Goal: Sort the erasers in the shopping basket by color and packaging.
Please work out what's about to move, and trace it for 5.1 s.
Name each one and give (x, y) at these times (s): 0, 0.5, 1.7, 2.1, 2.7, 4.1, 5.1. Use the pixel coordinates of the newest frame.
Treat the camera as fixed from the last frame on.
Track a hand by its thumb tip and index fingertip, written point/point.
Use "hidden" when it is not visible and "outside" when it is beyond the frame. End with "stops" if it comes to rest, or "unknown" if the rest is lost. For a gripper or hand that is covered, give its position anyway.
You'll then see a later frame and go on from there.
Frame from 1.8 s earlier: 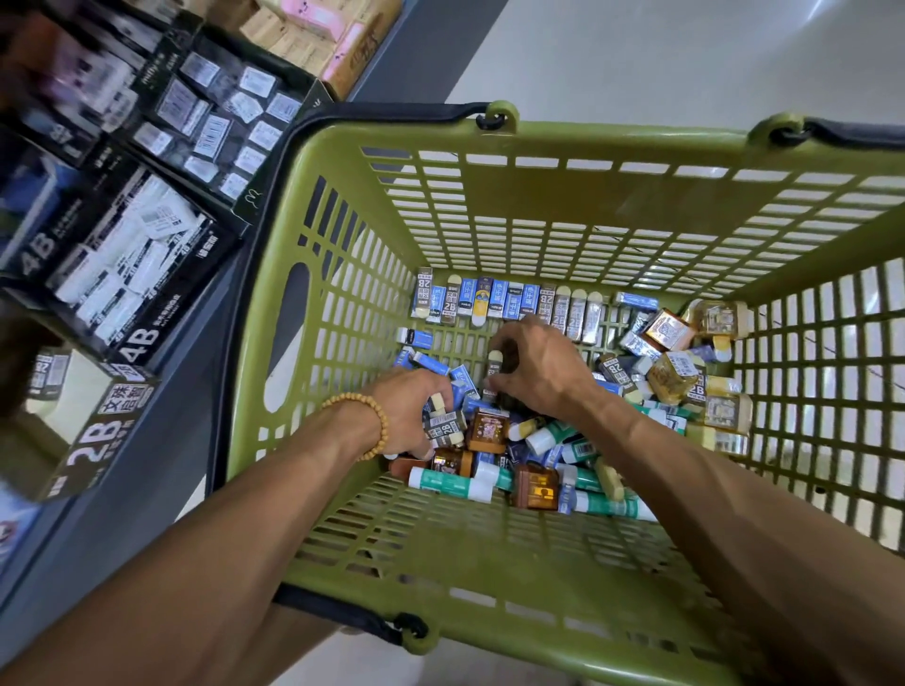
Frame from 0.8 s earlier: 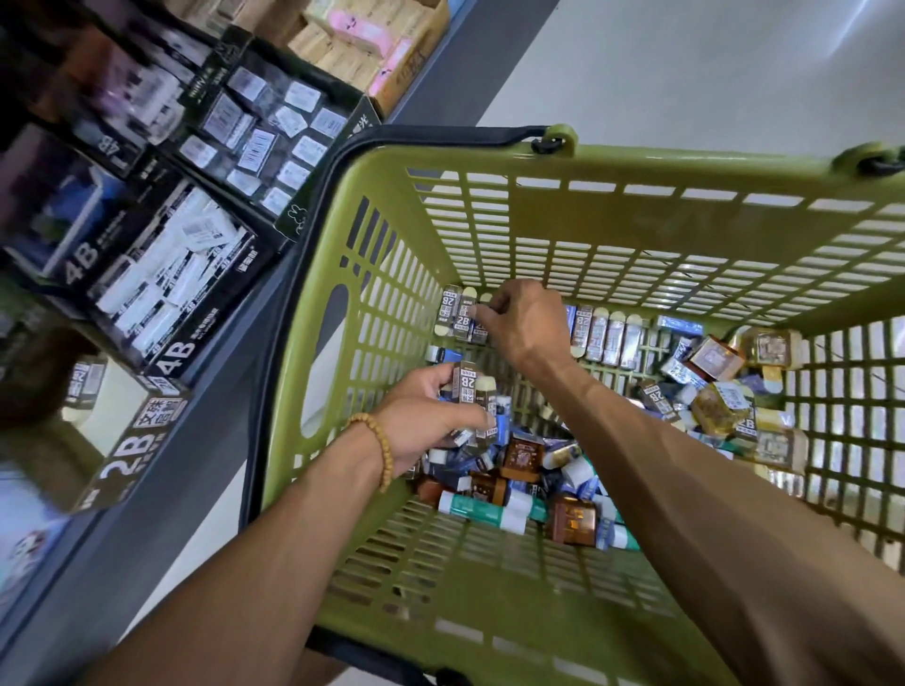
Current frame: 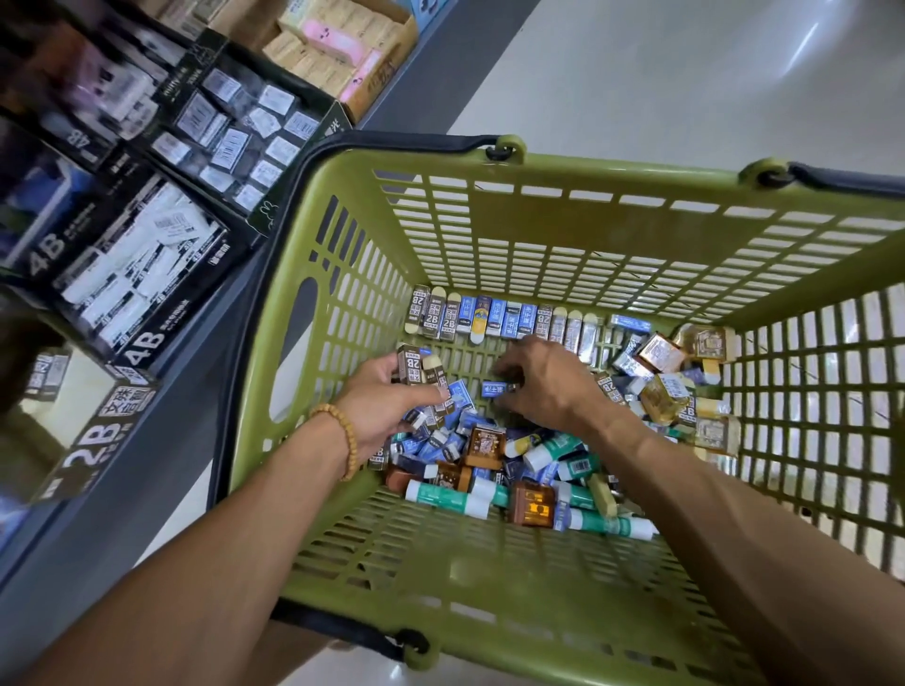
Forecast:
blue eraser: (495, 389) (467, 307) (440, 315) stops
brown 2B eraser: (436, 379) (432, 372) (459, 316) stops
brown 2B eraser: (412, 366) (410, 364) (397, 357) (401, 352) (483, 318) hidden (472, 327)
brown 2B eraser: hidden hidden hidden (421, 358) (430, 334) (418, 314) (425, 319)
brown 2B eraser: hidden hidden (430, 388) (439, 378) (427, 380) (428, 375) (485, 319)
left hand: (458, 400)/(440, 362) (460, 388)/(414, 347) (434, 374)/(434, 357) (434, 370)/(435, 343) (434, 371)/(441, 357) (425, 374)/(423, 361) (445, 394)/(436, 369)
right hand: (495, 395)/(495, 367) (459, 315)/(473, 324) (464, 330)/(465, 338) (464, 329)/(464, 353) (487, 329)/(488, 340) (421, 309)/(441, 326) (491, 325)/(491, 335)

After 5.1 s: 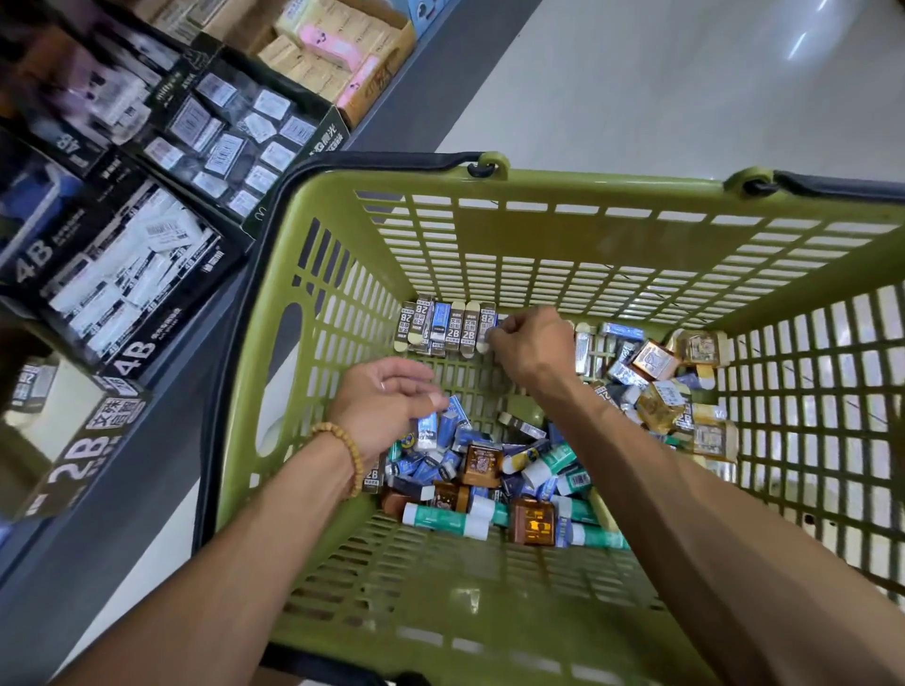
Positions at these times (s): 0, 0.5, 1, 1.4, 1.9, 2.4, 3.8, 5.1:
blue eraser: (426, 430) (476, 377) (521, 368) (516, 379) (515, 382) (512, 388) (498, 354) (496, 348)
blue eraser: hidden hidden hidden hidden hidden (493, 458) (474, 404) (478, 381)
amber pencil sharpener: (481, 465) (481, 465) (481, 465) (481, 465) (483, 476) (498, 515) (458, 499) (458, 499)
left hand: (445, 403)/(436, 378) (478, 366)/(468, 337) (467, 482)/(478, 398) (447, 510)/(471, 419) (450, 516)/(478, 436) (471, 508)/(487, 442) (471, 436)/(474, 411) (483, 426)/(479, 404)
right hand: (491, 332)/(491, 343) (484, 392)/(483, 396) (533, 365)/(536, 372) (529, 374)/(529, 382) (529, 381)/(532, 387) (526, 384)/(525, 392) (506, 337)/(513, 336) (513, 344)/(522, 363)

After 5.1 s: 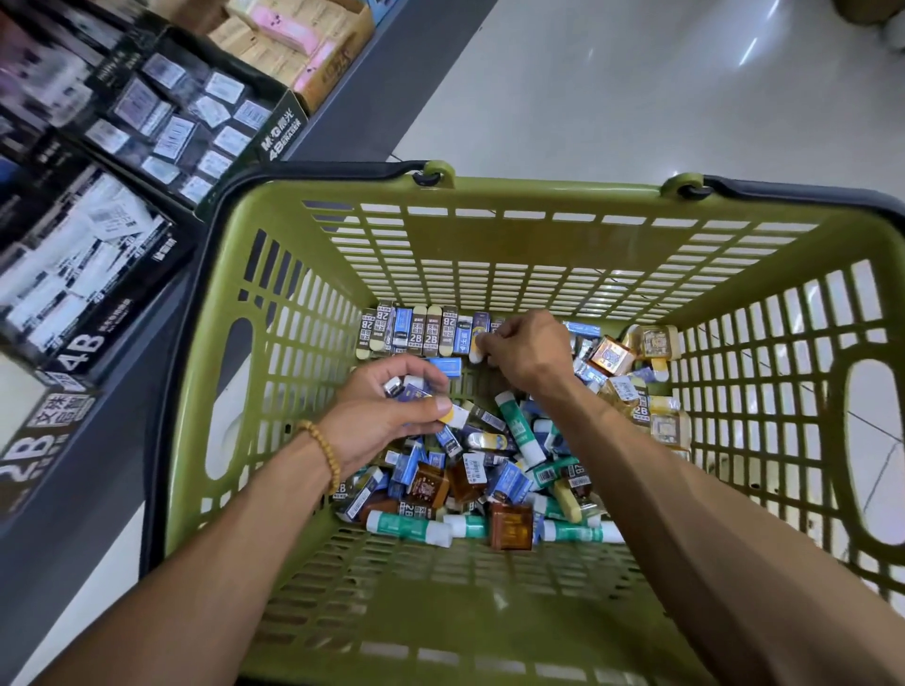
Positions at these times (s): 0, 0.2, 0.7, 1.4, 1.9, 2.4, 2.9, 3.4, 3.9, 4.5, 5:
blue eraser: (444, 368) (449, 367) (507, 333) (495, 336) stops
purple and yellow eraser: (447, 410) (447, 411) (452, 410) (450, 389) (538, 330) (512, 334) stops
blue eraser: hidden hidden hidden hidden (457, 387) (470, 391) (536, 347) (526, 336) stops
blue eraser: hidden hidden hidden hidden (430, 373) (440, 377) (466, 393) (463, 384) (514, 362) (542, 335) (547, 333)
blue eraser: hidden hidden hidden hidden (415, 381) (413, 379) (432, 388) (425, 393) (456, 401) (463, 384) (497, 371)
left hand: (450, 411)/(445, 390) (453, 412)/(448, 390) (459, 419)/(450, 386) (472, 420)/(460, 375) (461, 413)/(463, 373) (461, 398)/(463, 375) (475, 376)/(475, 372) (466, 374)/(458, 372) (473, 392)/(483, 369) (467, 376)/(466, 366) (497, 385)/(489, 369)
right hand: (480, 332)/(489, 351) (464, 356)/(459, 366) (519, 350)/(517, 363) (471, 386)/(471, 395) (547, 334)/(543, 352) (520, 334)/(526, 358) (542, 355)/(542, 363) (534, 345)/(532, 359) (520, 369)/(522, 383) (552, 339)/(550, 340) (507, 379)/(503, 382)

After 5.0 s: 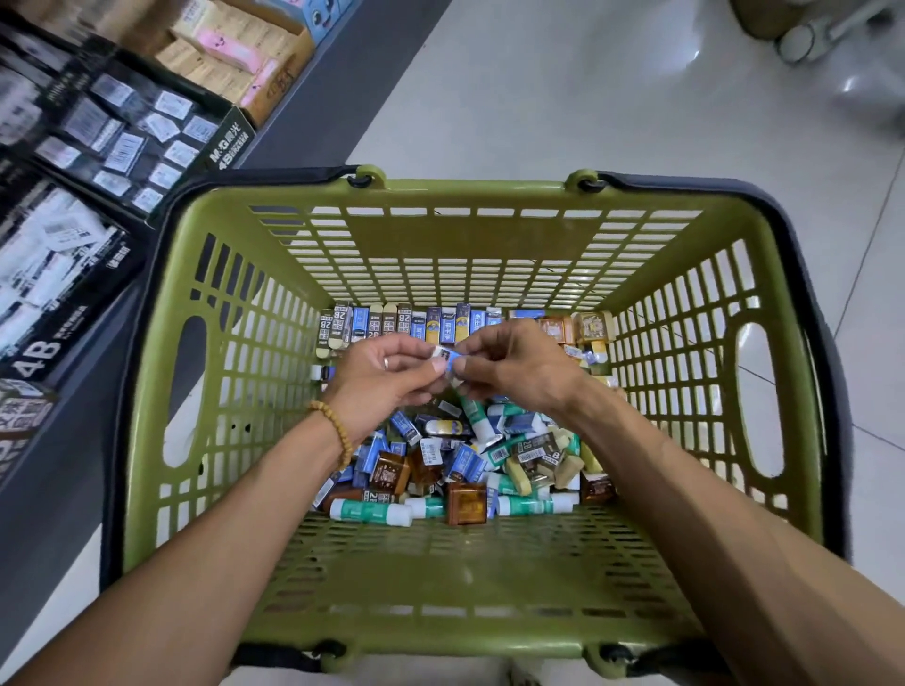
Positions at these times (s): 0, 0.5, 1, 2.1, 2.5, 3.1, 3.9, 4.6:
blue eraser: (445, 358) (490, 345) (497, 339) (478, 332) (378, 329) (348, 325) stops
purple and yellow eraser: hidden hidden hidden hidden (359, 377) (348, 356) (374, 323) (364, 322)
blue eraser: hidden hidden (481, 468) (449, 443) (347, 392) (334, 367) (323, 365) (352, 365)
purple and yellow eraser: hidden hidden (467, 445) (427, 420) (312, 389) (309, 375) (295, 370) (311, 372)
amber pencil sharpener: (467, 504) (467, 504) (476, 515) (486, 516) stops
left hand: (445, 370)/(438, 356) (476, 471)/(460, 400) (499, 492)/(474, 421) (463, 480)/(460, 426) (374, 424)/(355, 380) (372, 391)/(353, 357) (364, 381)/(338, 352) (376, 393)/(356, 356)
right hand: (455, 365)/(453, 368) (499, 350)/(498, 357) (504, 345)/(504, 349) (487, 348)/(488, 353) (376, 332)/(383, 346) (365, 327)/(367, 358) (377, 332)/(384, 340) (353, 365)/(359, 374)

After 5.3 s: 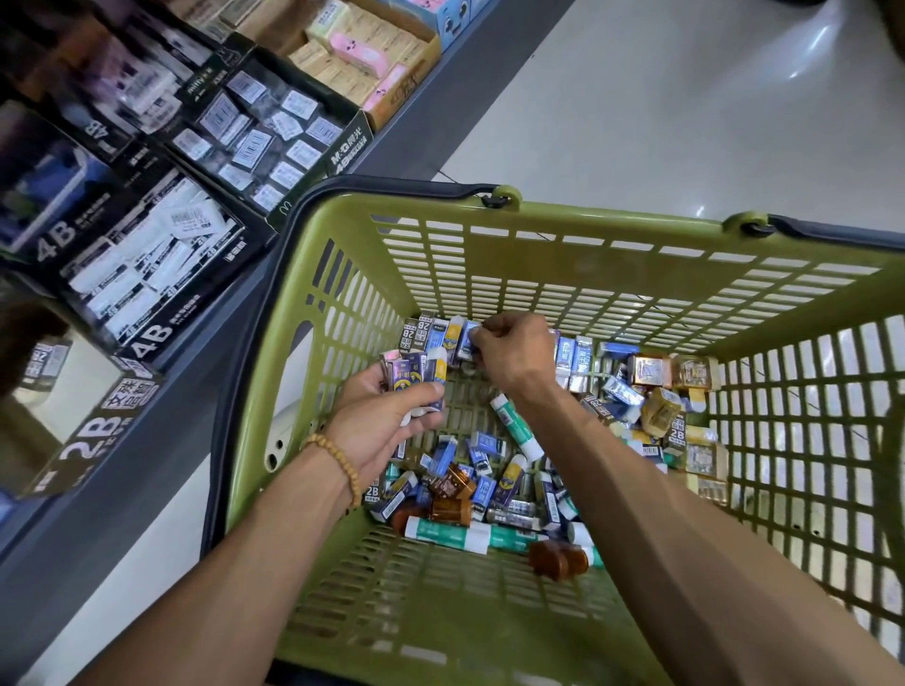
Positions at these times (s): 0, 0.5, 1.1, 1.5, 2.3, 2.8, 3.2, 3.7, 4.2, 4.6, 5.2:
purple and yellow eraser: (436, 371) (441, 382) (492, 343) stops
purple and yellow eraser: (416, 375) (419, 387) (439, 387) (450, 388) (500, 349) stops
purple and yellow eraser: (399, 378) (400, 395) (408, 399) (415, 397) (453, 398) (515, 362) (515, 351) stops
brown 2B eraser: (390, 364) (394, 363) (407, 366) (414, 372) (427, 383) (443, 403) (454, 406) (479, 393) (569, 376) (573, 366) (580, 367)
left hand: (445, 392)/(416, 371) (446, 399)/(428, 381) (446, 396)/(437, 383) (455, 397)/(447, 383) (453, 398)/(453, 380) (466, 396)/(462, 380) (465, 416)/(455, 390) (482, 404)/(471, 381) (508, 543)/(537, 461) (529, 539)/(540, 485) (546, 539)/(562, 497)
right hand: (470, 329)/(472, 333) (481, 344)/(465, 341) (495, 336)/(496, 342) (464, 357)/(466, 384) (508, 335)/(504, 350) (522, 345)/(525, 362) (512, 343)/(522, 343) (492, 396)/(491, 401) (574, 376)/(576, 386) (578, 367)/(582, 378) (584, 367)/(588, 377)

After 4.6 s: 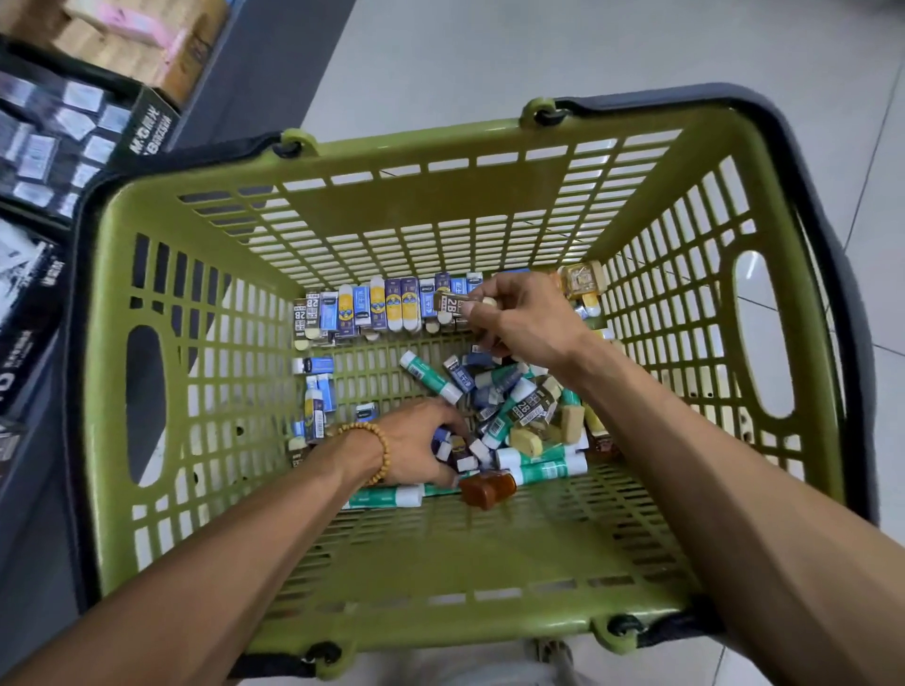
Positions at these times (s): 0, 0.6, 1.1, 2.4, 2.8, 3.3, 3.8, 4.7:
brown 2B eraser: (458, 304) (466, 303) (461, 306) (421, 299) stops
purple and yellow eraser: hidden hidden hidden (388, 345) (437, 329) (452, 290) (441, 295) (441, 296)
purple and yellow eraser: hidden hidden hidden hidden (411, 334) (419, 331) (407, 332) (458, 295)
blue eraser: hidden (440, 437) (440, 423) (353, 349) (370, 344) (366, 350) (354, 353) (366, 350)
left hand: (461, 478)/(468, 426) (476, 473)/(486, 431) (462, 465)/(477, 420) (397, 378)/(385, 325) (407, 356)/(402, 319) (401, 361)/(398, 331) (390, 363)/(388, 331) (402, 363)/(396, 326)
right hand: (460, 304)/(467, 313) (467, 302)/(474, 311) (467, 300)/(474, 315) (410, 359)/(415, 354) (458, 322)/(449, 326) (475, 303)/(478, 305) (435, 294)/(456, 313) (455, 288)/(472, 313)

